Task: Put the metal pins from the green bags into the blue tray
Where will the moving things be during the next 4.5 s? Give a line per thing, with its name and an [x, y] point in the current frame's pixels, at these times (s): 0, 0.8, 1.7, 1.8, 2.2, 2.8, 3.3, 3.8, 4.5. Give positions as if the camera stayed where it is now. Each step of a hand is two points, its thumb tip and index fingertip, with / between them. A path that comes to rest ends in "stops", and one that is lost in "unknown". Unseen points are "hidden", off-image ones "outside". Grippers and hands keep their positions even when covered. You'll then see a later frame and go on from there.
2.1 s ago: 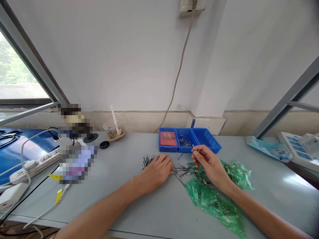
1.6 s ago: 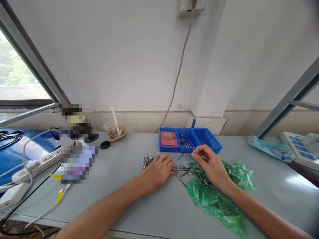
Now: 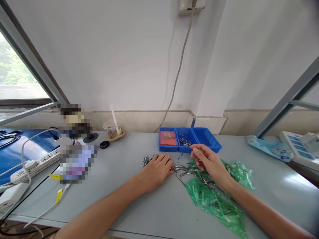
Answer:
thin metal pin: hidden hidden [187, 154] [187, 154] [187, 153] [189, 151] [193, 150] [191, 151] [190, 151]
left hand: [173, 171]/[171, 170] [173, 170]/[173, 163] [174, 171]/[173, 166] [174, 171]/[173, 166] [173, 170]/[173, 165] [174, 171]/[171, 168] stops
right hand: [194, 149]/[190, 148] [185, 167]/[186, 169] [190, 156]/[189, 156] [190, 156]/[190, 157] [191, 154]/[190, 154] [192, 153]/[192, 155] [193, 153]/[193, 153] [191, 154]/[192, 157] [193, 154]/[193, 154]

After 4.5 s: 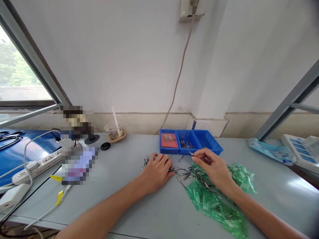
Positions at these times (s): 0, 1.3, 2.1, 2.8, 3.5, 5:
left hand: [174, 172]/[170, 169] [174, 172]/[170, 169] [174, 172]/[171, 169] [174, 172]/[171, 169] [174, 172]/[171, 170] [174, 171]/[170, 163]
right hand: [193, 156]/[194, 156] [195, 154]/[200, 158] [195, 154]/[194, 154] [195, 155]/[190, 160] [193, 157]/[195, 158] [186, 168]/[183, 169]

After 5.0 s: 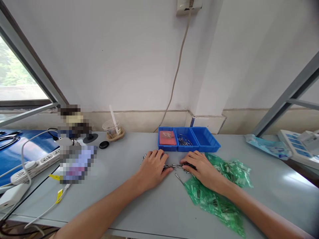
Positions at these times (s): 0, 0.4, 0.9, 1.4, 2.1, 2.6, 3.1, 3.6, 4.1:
right hand: [184, 165]/[181, 166] [184, 165]/[186, 169] [190, 155]/[189, 159] [190, 154]/[186, 150] [193, 149]/[189, 155] [188, 154]/[191, 157] [192, 150]/[188, 154] [192, 151]/[188, 153] [189, 153]/[192, 156]

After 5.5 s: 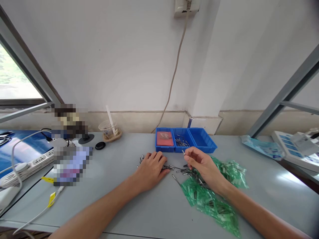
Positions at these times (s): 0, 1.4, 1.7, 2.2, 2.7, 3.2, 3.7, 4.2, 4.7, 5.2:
thin metal pin: [183, 152] [185, 150] [187, 149] [188, 153] [187, 150] [185, 153] [187, 149] stops
right hand: [185, 155]/[186, 158] [189, 153]/[187, 159] [190, 152]/[186, 156] [187, 155]/[189, 158] [190, 152]/[186, 156] [186, 156]/[189, 158] [190, 151]/[188, 157] stops

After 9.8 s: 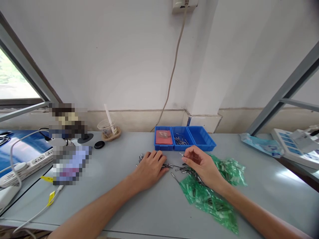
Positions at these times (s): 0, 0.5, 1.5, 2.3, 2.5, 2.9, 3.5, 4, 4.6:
thin metal pin: [182, 155] [189, 148] [188, 149] [192, 146] [190, 147] [188, 149] [185, 155] [188, 144] [185, 144]
right hand: [184, 156]/[186, 158] [192, 147]/[190, 154] [191, 148]/[188, 152] [193, 148]/[193, 149] [190, 149]/[192, 151] [190, 149]/[187, 155] [184, 156]/[187, 158] [191, 146]/[195, 157] [190, 146]/[186, 147]

